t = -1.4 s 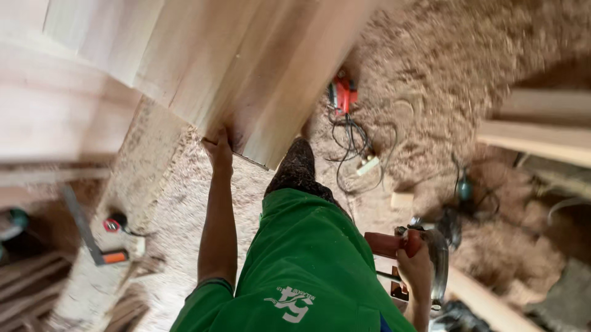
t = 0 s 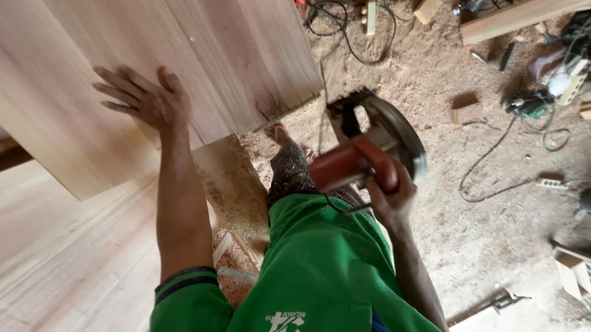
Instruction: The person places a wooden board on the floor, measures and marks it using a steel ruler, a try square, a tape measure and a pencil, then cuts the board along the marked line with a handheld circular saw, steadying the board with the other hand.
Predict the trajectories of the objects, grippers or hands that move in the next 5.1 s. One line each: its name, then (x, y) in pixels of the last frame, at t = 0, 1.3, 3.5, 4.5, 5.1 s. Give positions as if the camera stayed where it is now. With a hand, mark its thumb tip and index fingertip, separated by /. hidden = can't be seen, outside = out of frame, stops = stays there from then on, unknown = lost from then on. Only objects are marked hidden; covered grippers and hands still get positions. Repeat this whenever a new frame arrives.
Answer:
red handheld circular saw: (369, 152) (323, 127) (313, 106) (297, 81) (285, 64)
right hand: (373, 180)/(382, 160) (332, 156)/(331, 147) (325, 136)/(323, 131) (309, 108)/(307, 101) (298, 93)/(296, 83)

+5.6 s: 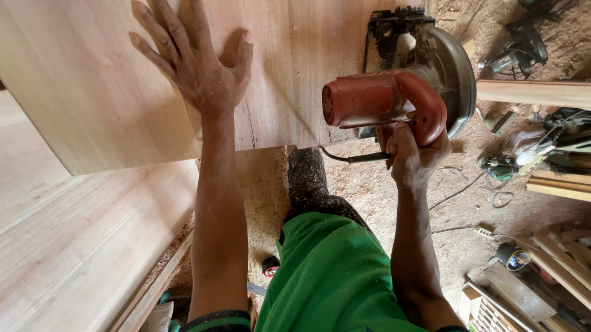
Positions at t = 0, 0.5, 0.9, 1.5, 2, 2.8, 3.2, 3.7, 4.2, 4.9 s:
red handheld circular saw: (402, 88) (403, 66) (409, 45) (416, 11) outside outside outside outside outside outside
left hand: (244, 31)/outside (243, 28)/outside (241, 27)/outside (239, 20)/outside (236, 18)/outside (235, 18)/outside (236, 18)/outside (237, 15)/outside stops
right hand: (404, 124)/(407, 116) (405, 107)/(409, 98) (408, 90)/(413, 81) (416, 61)/(419, 51) (423, 31)/(425, 23) outside outside outside outside outside

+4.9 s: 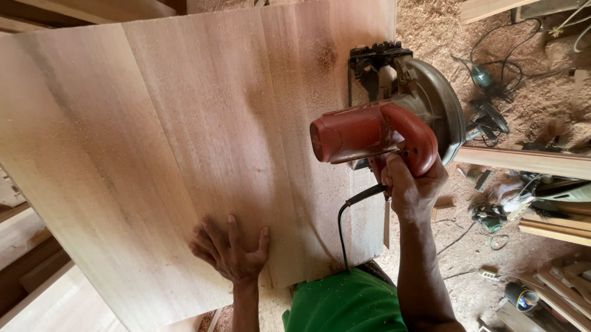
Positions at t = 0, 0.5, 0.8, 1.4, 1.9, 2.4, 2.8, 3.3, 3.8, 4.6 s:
red handheld circular saw: (391, 116) (394, 90) (395, 74) (385, 31) outside outside (456, 27) (503, 241) (519, 265) (508, 262)
left hand: (264, 228)/(230, 215) (265, 226)/(230, 212) (264, 224)/(230, 211) (257, 217)/(223, 204) unknown
right hand: (395, 156)/(395, 149) (397, 133)/(397, 124) (398, 120)/(399, 111) (388, 79)/(389, 65) (382, 43)/(383, 33) (393, 17)/outside (434, 85)/(450, 68) (498, 260)/(510, 247) (490, 288)/(499, 283) (496, 295)/(487, 277)

